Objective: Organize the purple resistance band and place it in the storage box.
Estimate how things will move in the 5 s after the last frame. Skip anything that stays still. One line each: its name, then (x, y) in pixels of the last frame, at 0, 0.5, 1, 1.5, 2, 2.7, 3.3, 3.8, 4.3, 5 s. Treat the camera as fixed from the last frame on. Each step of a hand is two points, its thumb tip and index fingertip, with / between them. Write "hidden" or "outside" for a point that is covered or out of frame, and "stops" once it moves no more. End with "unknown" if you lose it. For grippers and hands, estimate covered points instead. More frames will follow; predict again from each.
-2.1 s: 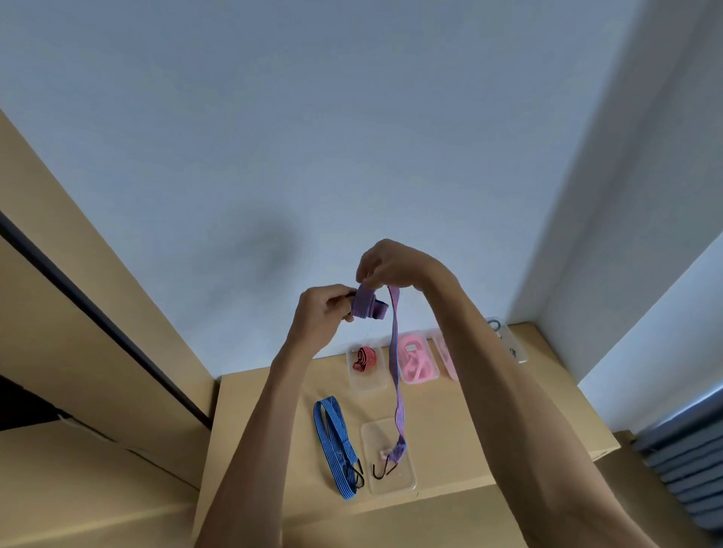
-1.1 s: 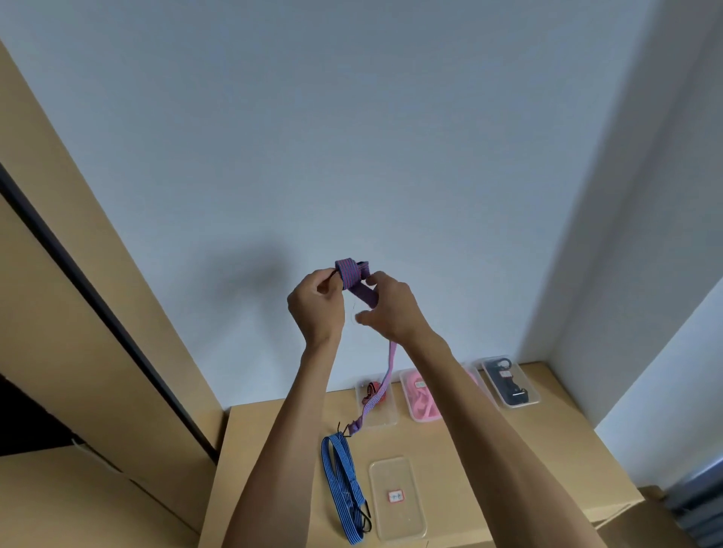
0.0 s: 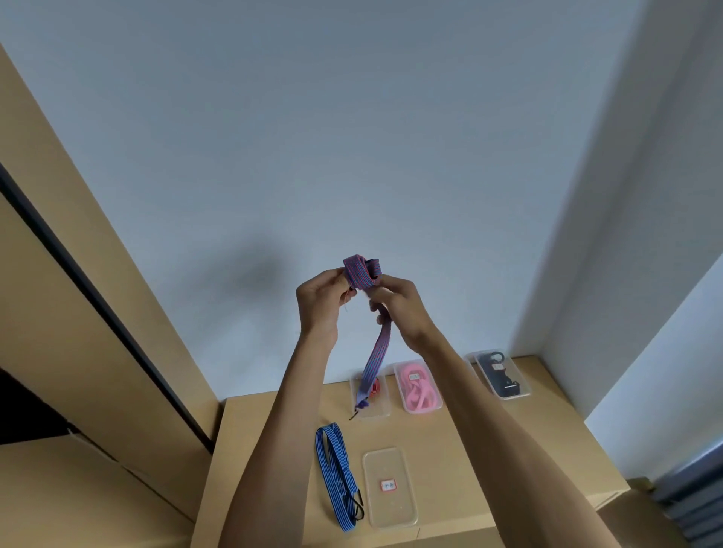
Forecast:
purple striped resistance band with hooks: (360, 273) (344, 290) (356, 303) (348, 294) (375, 328) (362, 287) (353, 291) (370, 318) (376, 302) (342, 301)
left hand: (353, 278)/(357, 273) (322, 295)/(328, 301) (335, 302)/(344, 301) (329, 301)/(335, 297) (355, 321)/(369, 320) (360, 299)/(365, 293) (338, 296)/(345, 296) (359, 308)/(368, 311) (364, 310)/(379, 298) (331, 307)/(333, 316)
right hand: (370, 295)/(364, 299) (369, 314)/(362, 309) (379, 300)/(367, 297) (390, 310)/(376, 302) (377, 307)/(370, 310) (379, 295)/(370, 304) (361, 314)/(372, 295) (384, 303)/(371, 300) (390, 303)/(386, 308) (374, 334)/(371, 320)

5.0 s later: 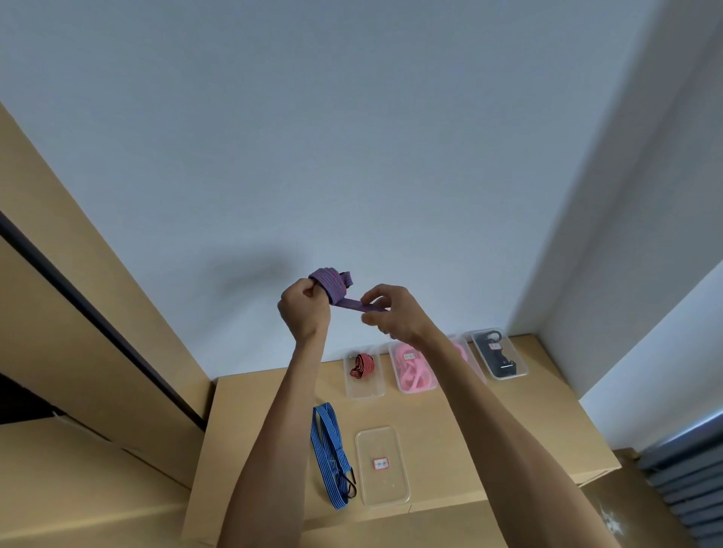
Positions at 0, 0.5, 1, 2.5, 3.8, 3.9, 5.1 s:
purple striped resistance band with hooks: (331, 285) (357, 308) (360, 318) (345, 282) (360, 291) (359, 291) (353, 283)
left hand: (319, 290)/(321, 300) (340, 299)/(344, 309) (348, 314)/(365, 312) (345, 298)/(344, 281) (370, 301)/(354, 281) (367, 300)/(351, 284) (355, 291)/(351, 293)
right hand: (366, 320)/(363, 305) (376, 298)/(361, 301) (363, 292)/(365, 291) (372, 285)/(369, 295) (398, 278)/(390, 287) (394, 278)/(386, 286) (367, 278)/(377, 280)

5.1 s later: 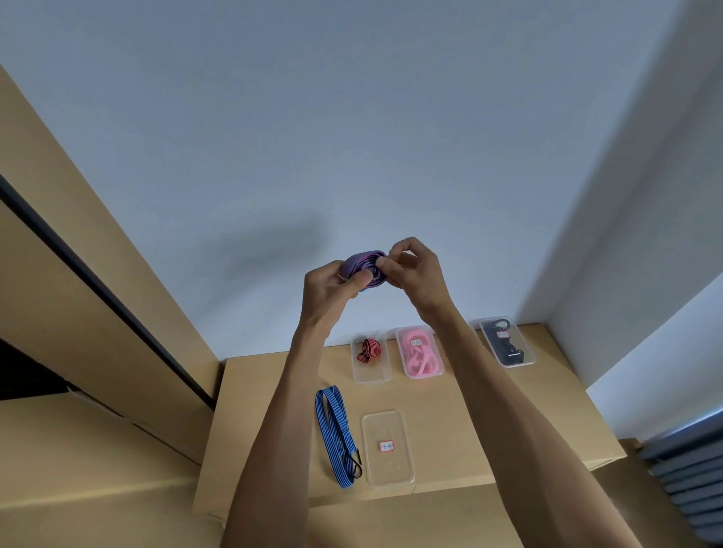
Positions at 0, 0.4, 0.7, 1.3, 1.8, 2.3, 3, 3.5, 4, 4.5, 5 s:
purple striped resistance band with hooks: (364, 267) (366, 279) (364, 275) (364, 291) (356, 308) (368, 346) (370, 363) stops
left hand: (367, 274)/(361, 276) (368, 287)/(367, 279) (363, 280)/(364, 276) (354, 292)/(349, 282) (346, 322)/(346, 311) (362, 358)/(363, 350) (368, 364)/(367, 361) (360, 368)/(360, 363) (362, 368)/(361, 364) (364, 365)/(363, 364) (366, 371)/(362, 362)
right hand: (378, 261)/(388, 264) (377, 268)/(378, 276) (378, 257)/(377, 278) (378, 280)/(373, 289) (374, 314)/(371, 303) (380, 355)/(372, 338) (379, 370)/(371, 360) (383, 366)/(379, 362) (385, 377)/(380, 372) (379, 368)/(373, 367) (384, 367)/(374, 363)

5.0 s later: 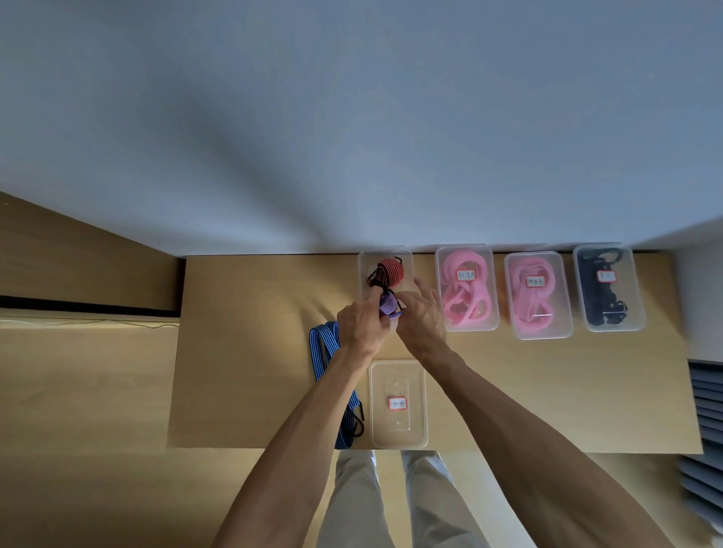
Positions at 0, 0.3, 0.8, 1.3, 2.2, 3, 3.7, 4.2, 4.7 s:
purple striped resistance band with hooks: (389, 303) (392, 305) (387, 300) (382, 293) (376, 297) (376, 297) (374, 296) (372, 299) (372, 302)
blue striped resistance band with hooks: (324, 351) (324, 351) (324, 351) (324, 351) (324, 351) (324, 351) (324, 351) (324, 351) (341, 379)
left hand: (384, 315)/(379, 298) (388, 295)/(370, 284) (375, 300)/(377, 292) (380, 298)/(372, 283) (360, 304)/(362, 286) (362, 302)/(363, 297) (365, 299)/(364, 290) (356, 305)/(359, 290) (318, 332)/(318, 319)
right hand: (411, 315)/(396, 304) (405, 304)/(401, 291) (396, 311)/(391, 302) (394, 295)/(392, 291) (395, 311)/(394, 316) (387, 314)/(389, 311) (378, 312)/(380, 301) (391, 312)/(386, 305) (395, 340)/(382, 322)

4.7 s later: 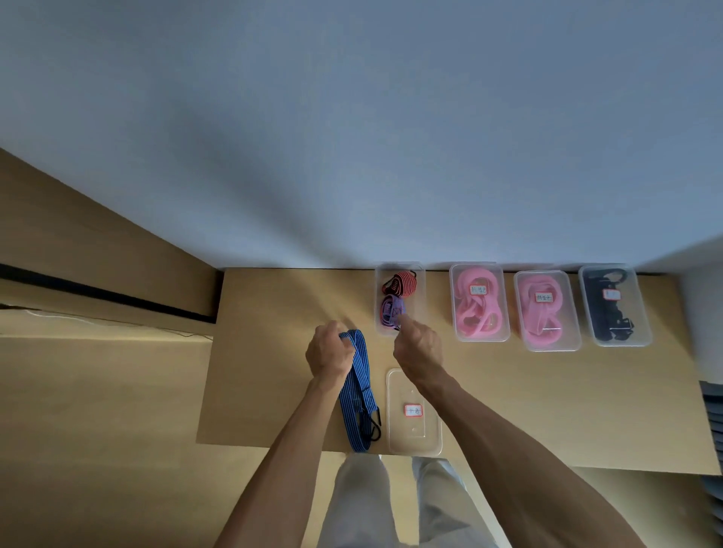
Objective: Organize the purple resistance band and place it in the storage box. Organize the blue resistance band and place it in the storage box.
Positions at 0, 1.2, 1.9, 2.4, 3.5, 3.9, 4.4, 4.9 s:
blue striped resistance band with hooks: (358, 390) (344, 404) (281, 465) (218, 401) (236, 340) (117, 296) outside outside
left hand: (341, 337)/(341, 326) (336, 377)/(347, 356) (281, 275)/(286, 277) (256, 309)/(288, 314) (268, 247)/(260, 262) (228, 204)/(208, 218) (173, 173)/(188, 156) (157, 166)/(150, 153)
right hand: (412, 345)/(400, 329) (364, 381)/(360, 380) (292, 366)/(306, 340) (306, 285)/(294, 277) (337, 290)/(338, 276) (262, 260)/(288, 248) (209, 161)/(178, 142) (216, 166)/(195, 190)

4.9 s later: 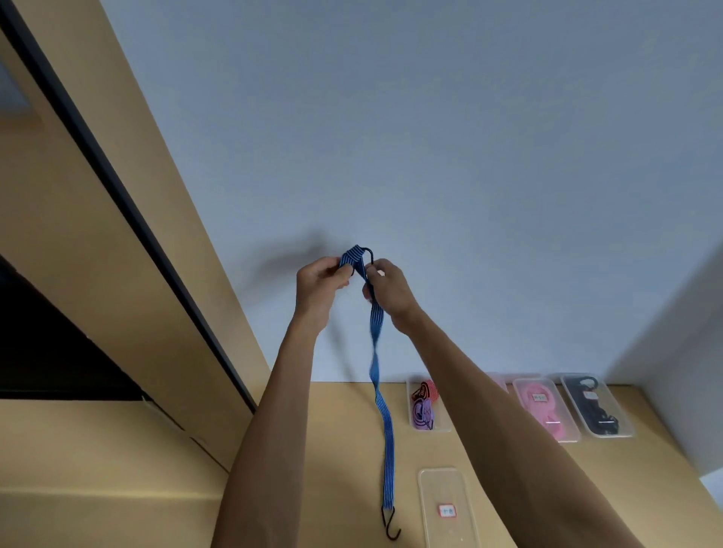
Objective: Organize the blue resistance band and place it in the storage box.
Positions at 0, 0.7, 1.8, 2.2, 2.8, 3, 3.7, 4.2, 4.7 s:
blue striped resistance band with hooks: (356, 260) (349, 271) (344, 222) (338, 238) (361, 271) (365, 271) (360, 233) (362, 231) (361, 245)
left hand: (348, 271)/(352, 265) (335, 276)/(337, 269) (335, 234)/(339, 223) (324, 246)/(324, 235) (345, 279)/(354, 271) (354, 276)/(364, 268) (343, 238)/(341, 221) (346, 229)/(349, 227) (358, 256)/(348, 232)
right hand: (371, 271)/(362, 279) (355, 292)/(355, 274) (358, 234)/(344, 234) (360, 257)/(354, 262) (365, 262)/(359, 262) (367, 275)/(354, 273) (368, 237)/(363, 233) (370, 241)/(370, 222) (369, 246)/(372, 234)

